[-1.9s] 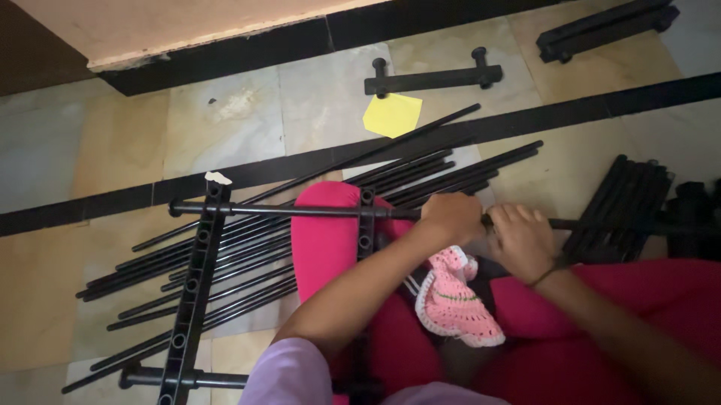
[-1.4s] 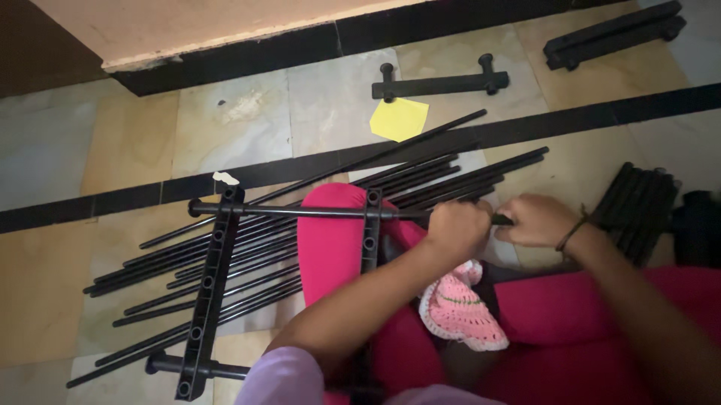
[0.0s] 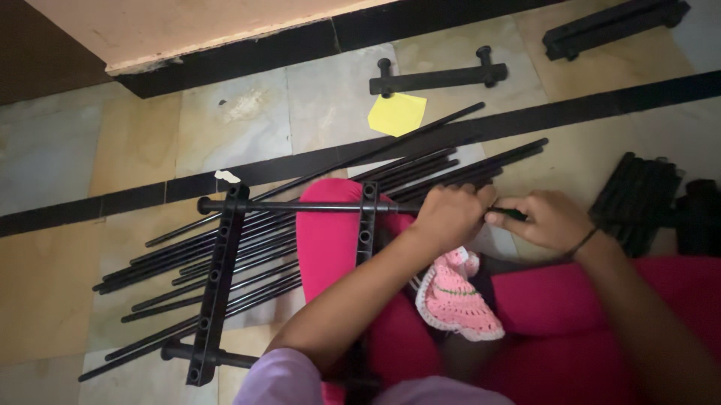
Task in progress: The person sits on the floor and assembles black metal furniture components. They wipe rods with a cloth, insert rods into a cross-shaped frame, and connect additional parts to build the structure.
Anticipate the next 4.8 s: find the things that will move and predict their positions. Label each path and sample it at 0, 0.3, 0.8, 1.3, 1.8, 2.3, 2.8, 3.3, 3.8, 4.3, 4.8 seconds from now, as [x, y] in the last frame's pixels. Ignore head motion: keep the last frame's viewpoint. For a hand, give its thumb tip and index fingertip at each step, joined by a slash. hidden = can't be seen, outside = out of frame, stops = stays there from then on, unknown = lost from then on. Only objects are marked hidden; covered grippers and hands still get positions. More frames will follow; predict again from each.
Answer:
long black metal rod: [595, 218] [596, 220] [616, 204] [621, 203] [641, 194] [637, 203] [629, 194] [626, 190] [622, 191] [623, 191] [632, 179]
pink and white crochet cloth: [455, 300] [455, 300] [455, 300] [460, 267] [439, 169] [441, 141] [434, 207] [434, 208] [431, 206] [437, 193] [437, 175]
left hand: [481, 215]/[482, 199] [496, 218]/[487, 202] [488, 205]/[474, 198] [456, 223]/[442, 215] [398, 115]/[414, 135] [412, 109]/[433, 115] [465, 159]/[444, 167] [456, 147]/[441, 159] [449, 140]/[435, 156] [441, 129]/[429, 153] [415, 111]/[425, 140]
right hand: [495, 223]/[498, 212] [505, 210]/[506, 222] [526, 190]/[531, 186] [520, 192]/[529, 184] [540, 170]/[554, 161] [529, 180]/[542, 172] [520, 186]/[533, 182] [517, 185]/[529, 173] [515, 183]/[530, 175] [514, 184]/[527, 170] [532, 168]/[540, 149]

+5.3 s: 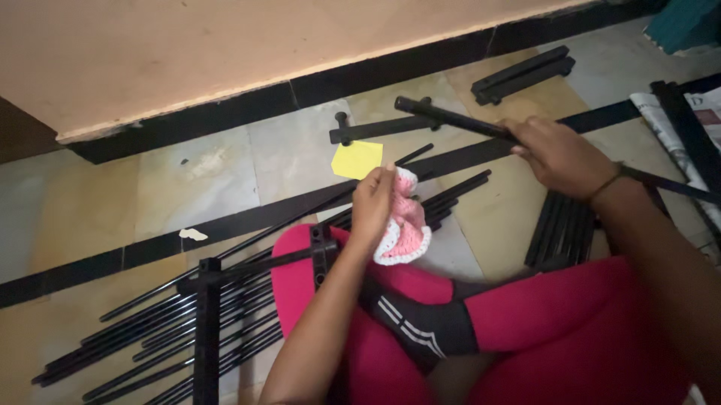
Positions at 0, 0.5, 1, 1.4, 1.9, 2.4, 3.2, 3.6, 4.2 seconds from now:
long black metal rod: [597, 164] [631, 134] [660, 108] [526, 187] [515, 190] [412, 174] [340, 202] [390, 205] [450, 204]
pink and white crochet cloth: [403, 222] [407, 225] [401, 201] [410, 178] [484, 199] [412, 176] [468, 198] [487, 191] [513, 188]
left hand: [391, 166]/[399, 186] [400, 167]/[407, 190] [378, 163]/[390, 159] [398, 147]/[404, 137] [485, 203]/[497, 170] [412, 181]/[410, 166] [490, 198]/[483, 191] [488, 198]/[491, 181] [445, 215]/[430, 192]
right hand: [512, 150]/[503, 122] [619, 38]/[621, 20] outside [633, 184]/[636, 186] [599, 194]/[610, 196] [605, 182]/[571, 180] [519, 183]/[484, 192] [520, 179]/[493, 183] [582, 175]/[536, 168]

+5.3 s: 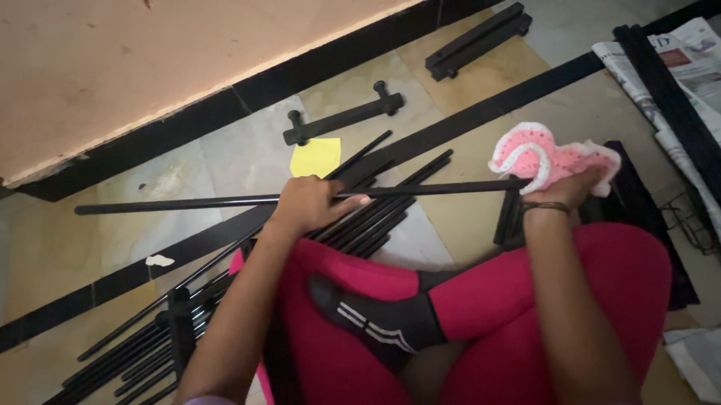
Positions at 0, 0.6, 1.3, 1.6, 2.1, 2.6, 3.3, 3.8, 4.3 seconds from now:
long black metal rod: [355, 192] [372, 195] [431, 181] [439, 189] [480, 181] [488, 179] [521, 163] [505, 169] [489, 178]
pink and white crochet cloth: [552, 160] [473, 171] [436, 180] [443, 187] [323, 192] [360, 188] [271, 171] [339, 169] [389, 179]
left hand: [367, 203]/[333, 203] [406, 205]/[376, 188] [412, 198]/[411, 177] [426, 207]/[419, 182] [314, 208]/[300, 181] [345, 202]/[334, 179] [253, 162]/[256, 163] [293, 145]/[319, 144] [360, 159]/[376, 160]
right hand: [603, 165]/[585, 141] [514, 169]/[490, 152] [516, 156]/[490, 162] [552, 167]/[519, 175] [644, 169]/[618, 167] [518, 164]/[503, 167] [573, 156]/[563, 157] [543, 157]/[534, 159] [485, 165]/[472, 167]

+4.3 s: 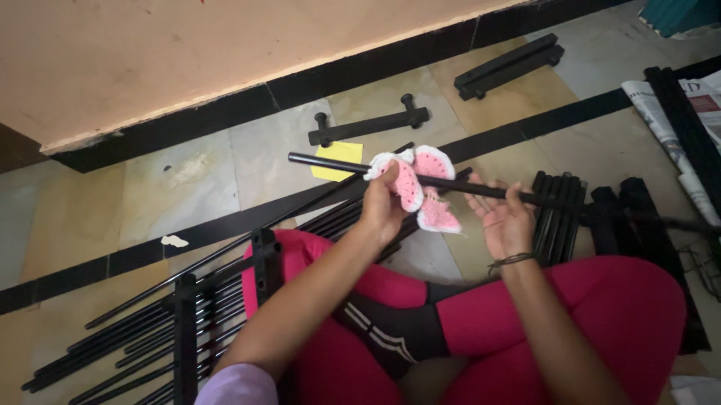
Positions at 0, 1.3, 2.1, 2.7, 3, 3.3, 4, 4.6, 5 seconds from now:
long black metal rod: [518, 196] [491, 204] [476, 198] [451, 188] [436, 184] [400, 182] [365, 150] [437, 178] [510, 178]
pink and white crochet cloth: [419, 186] [428, 202] [472, 204] [502, 203] [503, 201] [555, 198] [497, 208] [466, 222] [532, 209]
left hand: [393, 163]/[408, 166] [389, 183]/[409, 178] [320, 166]/[339, 183] [308, 156]/[323, 161] [332, 165]/[347, 164] [295, 170]/[305, 170] [280, 162]/[293, 160] [363, 162]/[372, 162] [284, 158]/[275, 151]
right hand: [516, 183]/[502, 184] [464, 186]/[440, 186] [506, 174]/[481, 171] [541, 176]/[516, 169] [540, 173]/[520, 168] [588, 172]/[574, 166] [521, 185]/[516, 184] [507, 174]/[479, 175] [604, 176]/[560, 166]

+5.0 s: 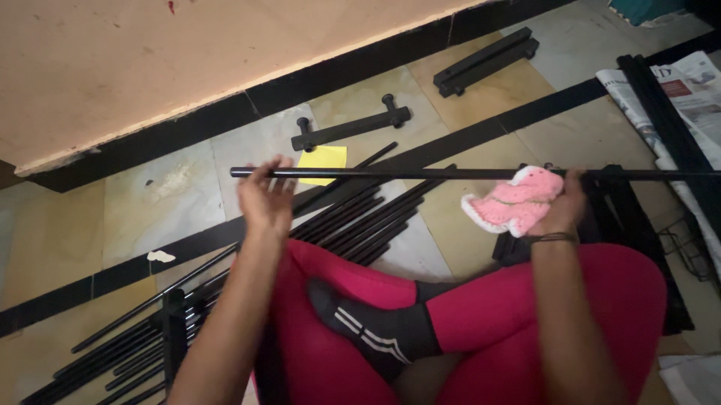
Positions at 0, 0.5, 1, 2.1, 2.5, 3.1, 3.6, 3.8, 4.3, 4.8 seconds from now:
long black metal rod: [490, 174] [488, 180] [589, 123] outside outside outside outside outside hidden hidden
pink and white crochet cloth: [516, 204] [502, 207] [608, 185] outside outside outside outside [712, 210] [443, 224] [429, 257]
left hand: [266, 166]/[257, 160] [295, 165]/[295, 162] [374, 170]/[387, 170] [378, 176]/[391, 181] [377, 173]/[391, 179] [375, 176]/[389, 182] [376, 174]/[391, 182] [378, 176]/[393, 181] [395, 192]/[403, 193] [361, 251]/[349, 218]
right hand: [583, 167]/[541, 160] [565, 173]/[534, 168] [691, 164]/[643, 154] outside outside outside outside outside [467, 176]/[450, 186] [440, 210]/[420, 226]

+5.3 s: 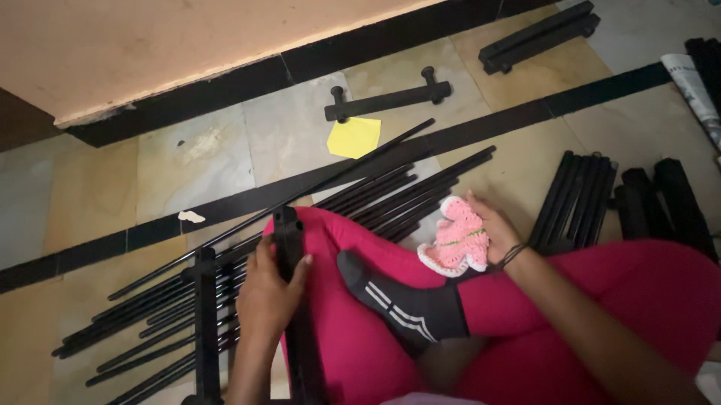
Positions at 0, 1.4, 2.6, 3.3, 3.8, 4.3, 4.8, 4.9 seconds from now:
pink and white crochet cloth: [456, 239] [425, 303] [514, 249] [486, 183] [458, 190] stops
black rectangular rack frame: [252, 320] [314, 276] [392, 245] [380, 212] [403, 225] [410, 223] [403, 227] [403, 226]
left hand: [309, 260]/[269, 235] [308, 208]/[297, 207] [324, 264]/[323, 256] [334, 260]/[338, 263] [387, 273]/[380, 264] [422, 279]/[418, 286] [450, 210]/[444, 183] [450, 205]/[449, 176]
right hand: [469, 192]/[452, 204] [384, 266]/[385, 266] [473, 207]/[461, 205] [521, 158]/[505, 162] [506, 183]/[477, 190] [514, 179]/[484, 181] [501, 187]/[473, 188] [498, 186]/[470, 188]

